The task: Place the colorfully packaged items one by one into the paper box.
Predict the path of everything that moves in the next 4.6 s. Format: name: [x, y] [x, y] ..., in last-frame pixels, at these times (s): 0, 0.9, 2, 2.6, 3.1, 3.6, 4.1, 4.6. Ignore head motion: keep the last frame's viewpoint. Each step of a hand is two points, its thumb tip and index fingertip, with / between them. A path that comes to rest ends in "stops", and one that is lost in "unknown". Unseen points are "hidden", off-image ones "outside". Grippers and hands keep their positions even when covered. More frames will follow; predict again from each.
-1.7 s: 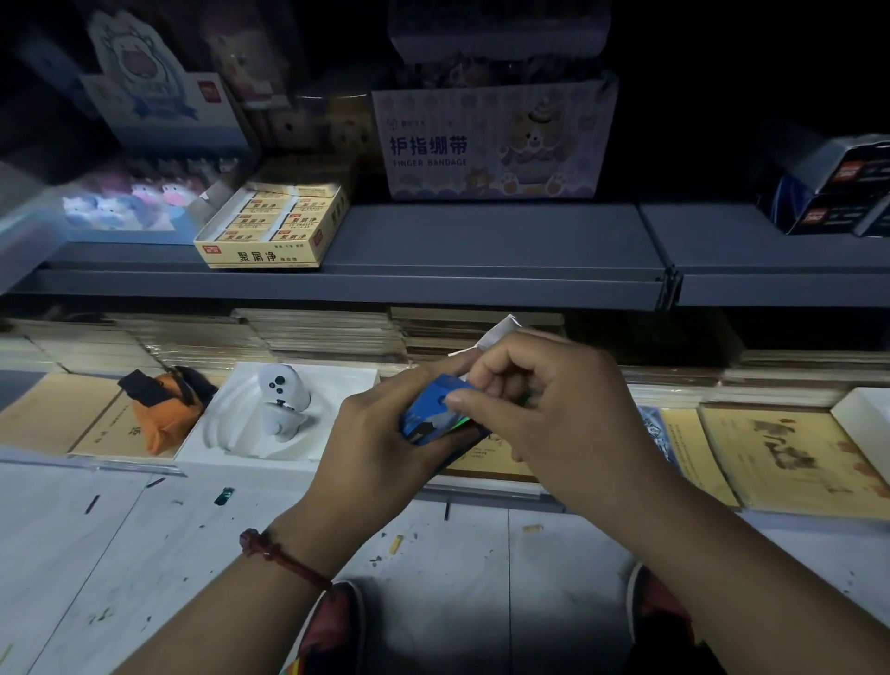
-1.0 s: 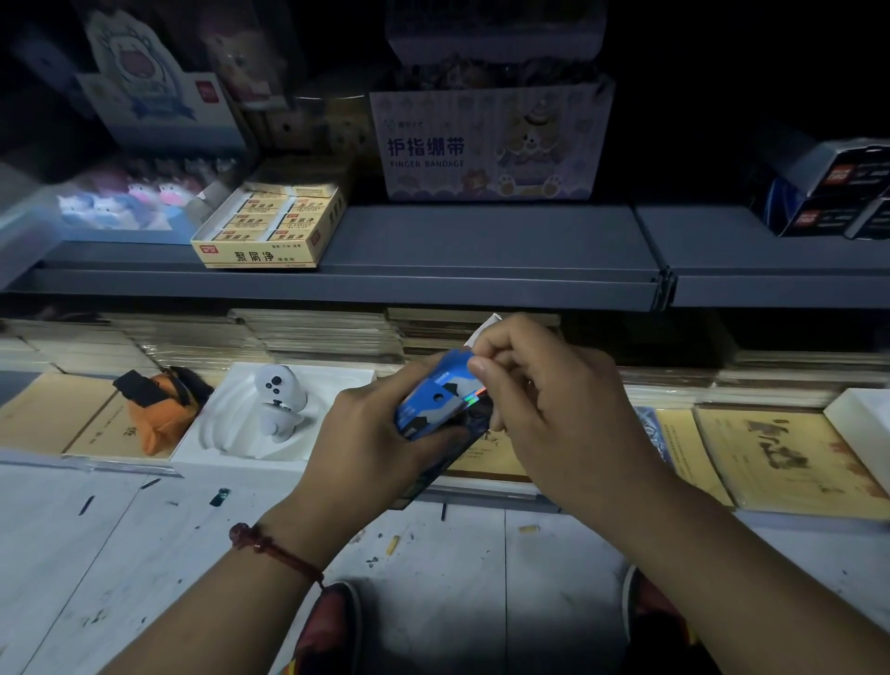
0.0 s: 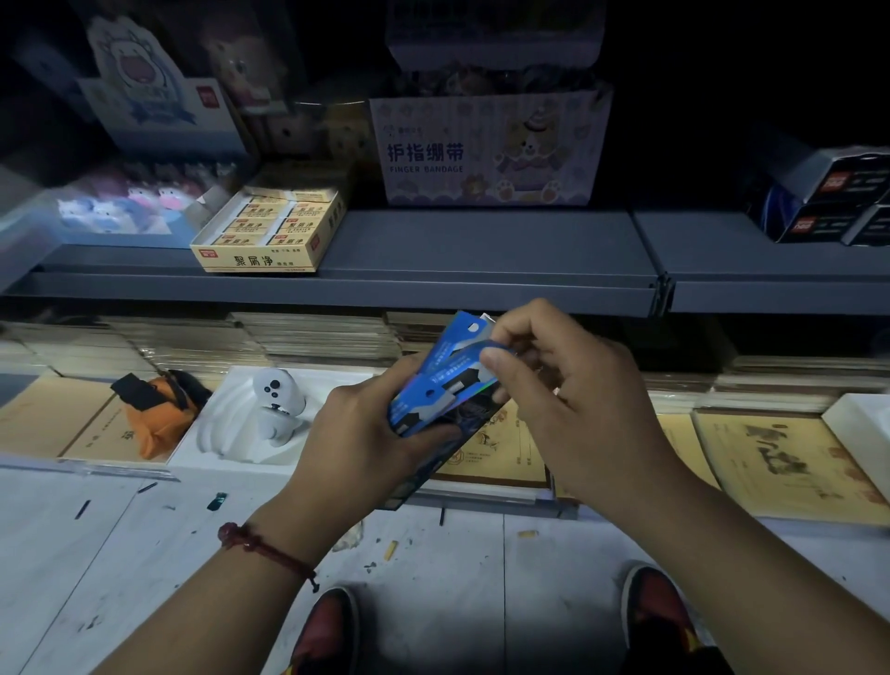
dark printed paper box with white flaps: [448, 434] [454, 430] [452, 427] [448, 441] [437, 403] [442, 399] [453, 406] [463, 411]
bunch of blue pen packets: [414, 413] [415, 415] [410, 407] [407, 401] [368, 389] [362, 388] [371, 393] [381, 397]
blue holographic pen packet: [448, 385] [464, 382] [484, 341] [501, 345] [633, 301] [668, 263] [633, 282] [562, 316]
blue holographic pen packet: [448, 348] [461, 338] [464, 317] [464, 320] [414, 328] [409, 329] [424, 342] [440, 348]
left hand: [459, 432]/[441, 354] [461, 435]/[448, 362] [458, 431]/[442, 355] [463, 424]/[448, 352] [440, 407]/[415, 361] [437, 411]/[418, 374] [447, 424]/[426, 368] [452, 430]/[433, 370]
right hand: [489, 349]/[493, 356] [534, 311]/[486, 324] [522, 319]/[508, 326] [515, 316]/[506, 315] [599, 289]/[603, 259] [645, 255]/[608, 245] [593, 284]/[556, 282] [519, 334]/[517, 312]

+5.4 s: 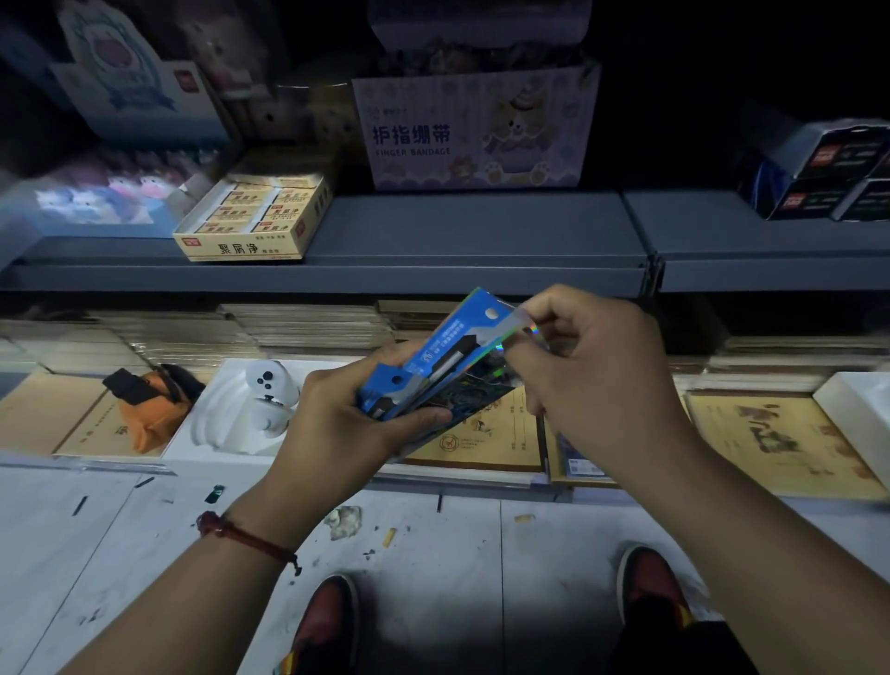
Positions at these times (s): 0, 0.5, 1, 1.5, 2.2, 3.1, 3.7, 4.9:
dark printed paper box with white flaps: [462, 397] [477, 413] [480, 413] [452, 404] [447, 387] [457, 396] [473, 401] [479, 395]
bunch of blue pen packets: [384, 392] [407, 407] [412, 410] [396, 388] [377, 379] [386, 387] [402, 402] [411, 411]
blue holographic pen packet: [452, 348] [475, 372] [480, 373] [453, 338] [578, 275] [541, 306] [509, 354] [498, 374]
left hand: [451, 415]/[450, 344] [463, 420]/[468, 348] [474, 424]/[476, 348] [455, 409]/[439, 353] [444, 403]/[430, 324] [452, 417]/[444, 337] [458, 421]/[463, 343] [464, 423]/[467, 353]
right hand: [504, 333]/[503, 341] [508, 381]/[477, 380] [513, 393]/[470, 394] [460, 346]/[465, 361] [578, 269]/[595, 262] [513, 335]/[490, 307] [492, 364]/[498, 372] [508, 410]/[463, 408]

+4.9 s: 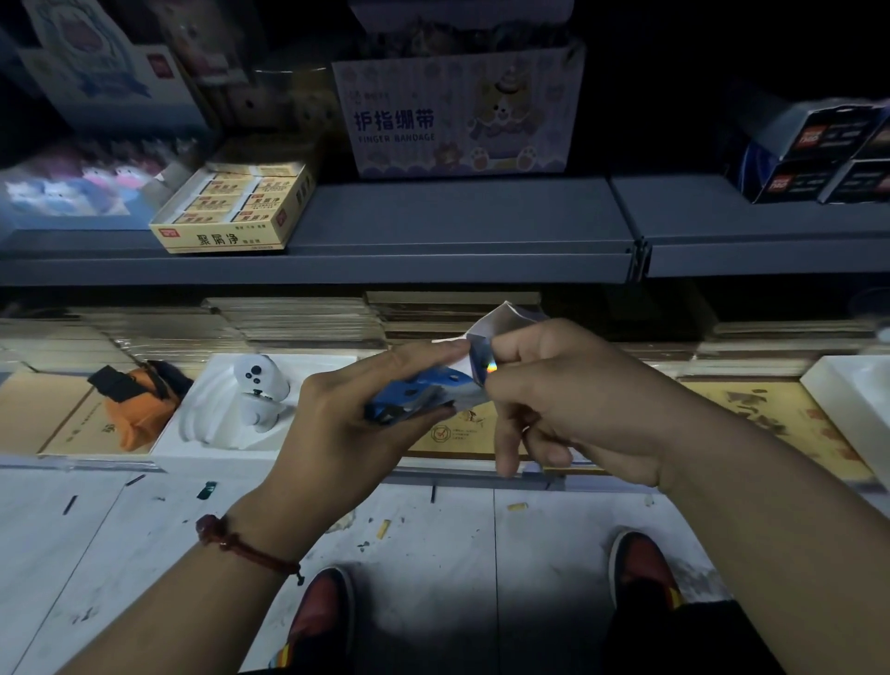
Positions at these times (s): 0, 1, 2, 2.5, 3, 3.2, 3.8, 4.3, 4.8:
dark printed paper box with white flaps: [466, 383] [460, 382] [440, 393] [443, 388] [449, 376] [446, 371] [428, 379] [420, 382] [425, 374]
bunch of blue pen packets: [396, 401] [392, 396] [384, 378] [380, 375] [379, 358] [373, 364] [342, 382] [327, 386] [333, 383]
blue holographic pen packet: [484, 362] [466, 360] hidden hidden hidden hidden hidden hidden hidden
blue holographic pen packet: hidden hidden [421, 361] [438, 326] [481, 280] [563, 245] [597, 269] [565, 245] [506, 280]
blue holographic pen packet: hidden hidden hidden hidden [414, 316] [410, 334] [384, 359] stops
left hand: [451, 411]/[452, 340] [440, 410]/[436, 339] [443, 398]/[432, 330] [440, 395]/[425, 322] [447, 382]/[428, 316] [438, 386]/[417, 331] [414, 401]/[395, 340] [401, 404]/[382, 337] [414, 395]/[398, 333]
right hand: [494, 398]/[449, 396] [476, 405]/[426, 381] [441, 341]/[432, 338] [496, 282]/[486, 285] [493, 274]/[483, 280] [586, 225]/[585, 227] [594, 255]/[552, 234] [563, 226]/[525, 209] [462, 295]/[462, 259]

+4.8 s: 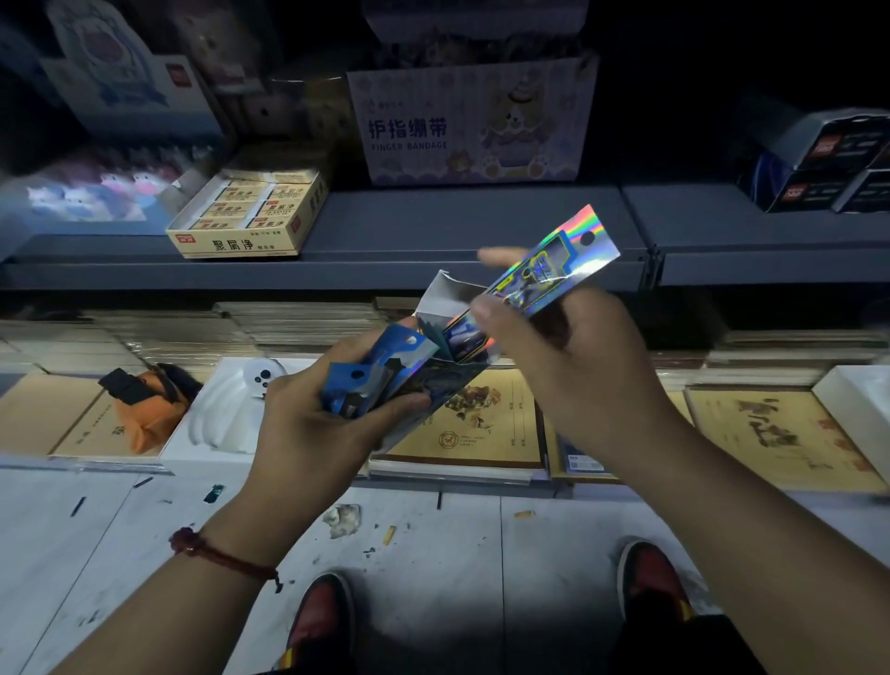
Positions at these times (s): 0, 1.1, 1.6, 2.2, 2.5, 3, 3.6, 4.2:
dark printed paper box with white flaps: [439, 381] [459, 391] [455, 393] [454, 383] [453, 378] [453, 379] [451, 378] [449, 404]
bunch of blue pen packets: [348, 390] [386, 409] [386, 411] [395, 405] [392, 407] [390, 415] [384, 393] [388, 388]
blue holographic pen packet: [521, 288] [496, 359] [477, 368] [474, 363] [463, 357] hidden hidden hidden
blue holographic pen packet: [395, 363] [431, 388] [427, 394] [430, 387] [435, 388] [435, 399] [425, 365] [458, 331]
left hand: [428, 403]/[413, 341] [440, 419]/[441, 349] [434, 420]/[437, 355] [432, 411]/[443, 344] [429, 414]/[440, 347] [432, 414]/[442, 351] [447, 404]/[432, 321] [448, 420]/[445, 359]
right hand: [478, 303]/[477, 267] [478, 364]/[472, 371] [486, 398]/[457, 404] [469, 400]/[433, 384] [489, 420]/[431, 386] [476, 438]/[417, 402] [460, 388]/[451, 362] [516, 280]/[515, 304]

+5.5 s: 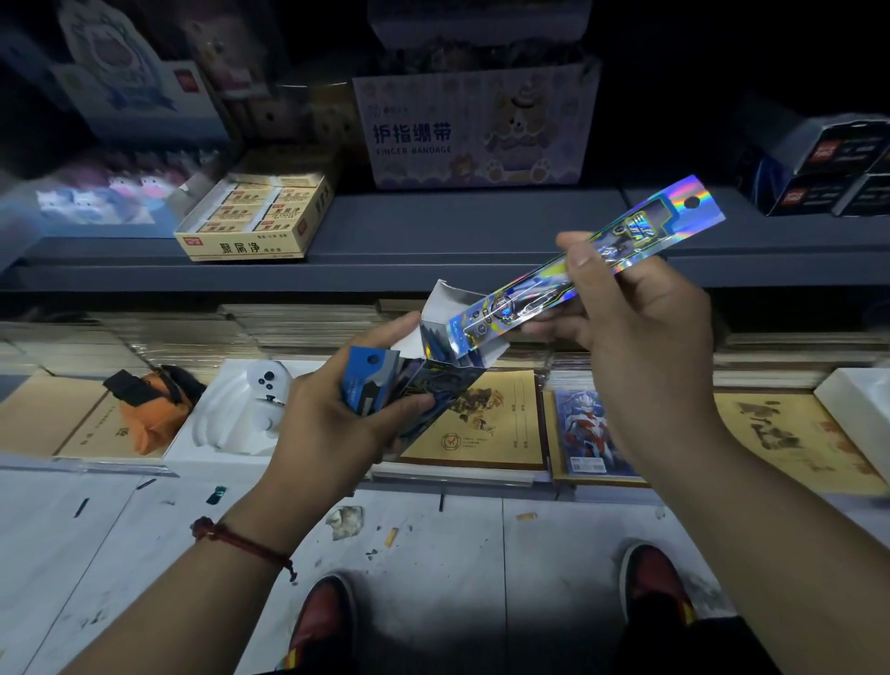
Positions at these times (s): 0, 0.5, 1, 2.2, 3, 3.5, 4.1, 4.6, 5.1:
dark printed paper box with white flaps: [435, 385] [444, 378] [448, 377] [459, 390] [455, 393] [455, 390] [450, 378] [454, 386] [458, 387]
bunch of blue pen packets: [366, 379] [373, 379] [378, 386] [400, 404] [401, 407] [401, 406] [390, 393] [399, 403] [404, 405]
blue holographic pen packet: [584, 267] [535, 294] [503, 321] [503, 363] [479, 374] [473, 378] [471, 360] [473, 374] [475, 373]
blue holographic pen packet: [369, 376] [375, 376] [380, 383] [402, 401] [404, 404] [404, 404] [393, 390] [402, 401] [407, 402]
left hand: [431, 400]/[420, 318] [439, 394]/[421, 310] [432, 400]/[425, 320] [450, 415]/[451, 347] [441, 421]/[455, 350] [449, 416]/[455, 349] [441, 406]/[444, 330] [444, 411]/[448, 342] [452, 408]/[457, 340]
right hand: [578, 250]/[554, 280] [499, 304]/[494, 303] [494, 303]/[513, 339] [490, 369]/[481, 385] [487, 394]/[473, 402] [479, 429]/[442, 415] [496, 389]/[459, 383] [475, 423]/[429, 396] [469, 426]/[432, 395]

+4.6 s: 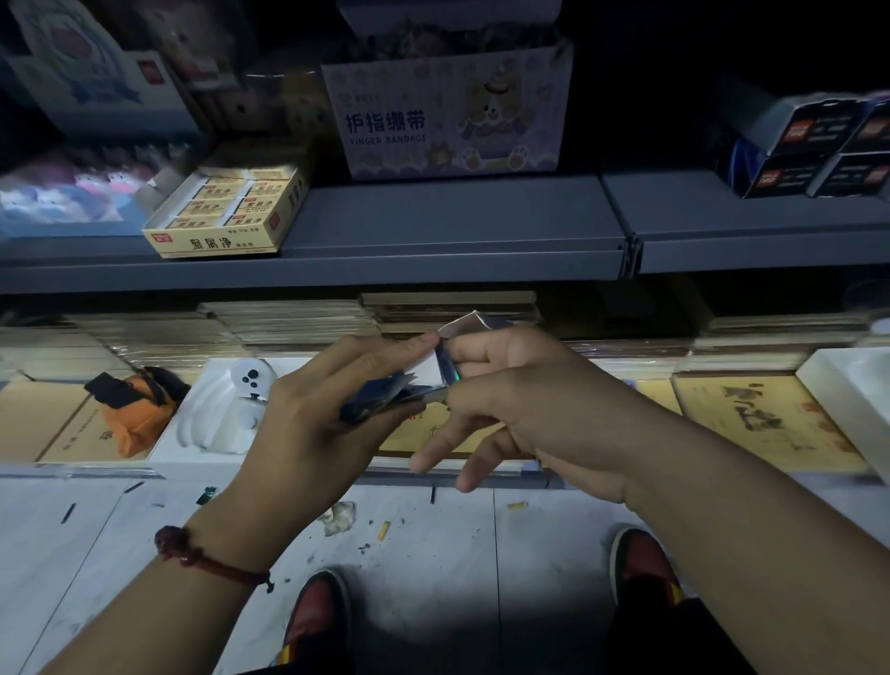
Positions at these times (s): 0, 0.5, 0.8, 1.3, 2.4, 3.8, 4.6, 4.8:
dark printed paper box with white flaps: [430, 377] [433, 379] [436, 373] [433, 429] [427, 424] [421, 372] [435, 370] [445, 370]
bunch of blue pen packets: [374, 397] [378, 398] [387, 394] [389, 389] [376, 355] [357, 370] [387, 388] [384, 384]
blue holographic pen packet: [377, 394] [381, 395] [390, 392] [396, 384] [445, 308] [529, 261] [487, 337] [481, 338]
left hand: [421, 403]/[422, 333] [428, 399]/[430, 330] [434, 407]/[434, 328] [451, 406]/[438, 356] [434, 397]/[426, 346] [417, 386]/[400, 295] [434, 399]/[425, 319] [431, 395]/[422, 314]
right hand: [450, 414]/[404, 388] [444, 417]/[407, 387] [449, 390]/[429, 374] [421, 379]/[412, 360] [433, 325]/[429, 323] [515, 270]/[514, 293] [460, 349]/[478, 376] [482, 322]/[478, 337]

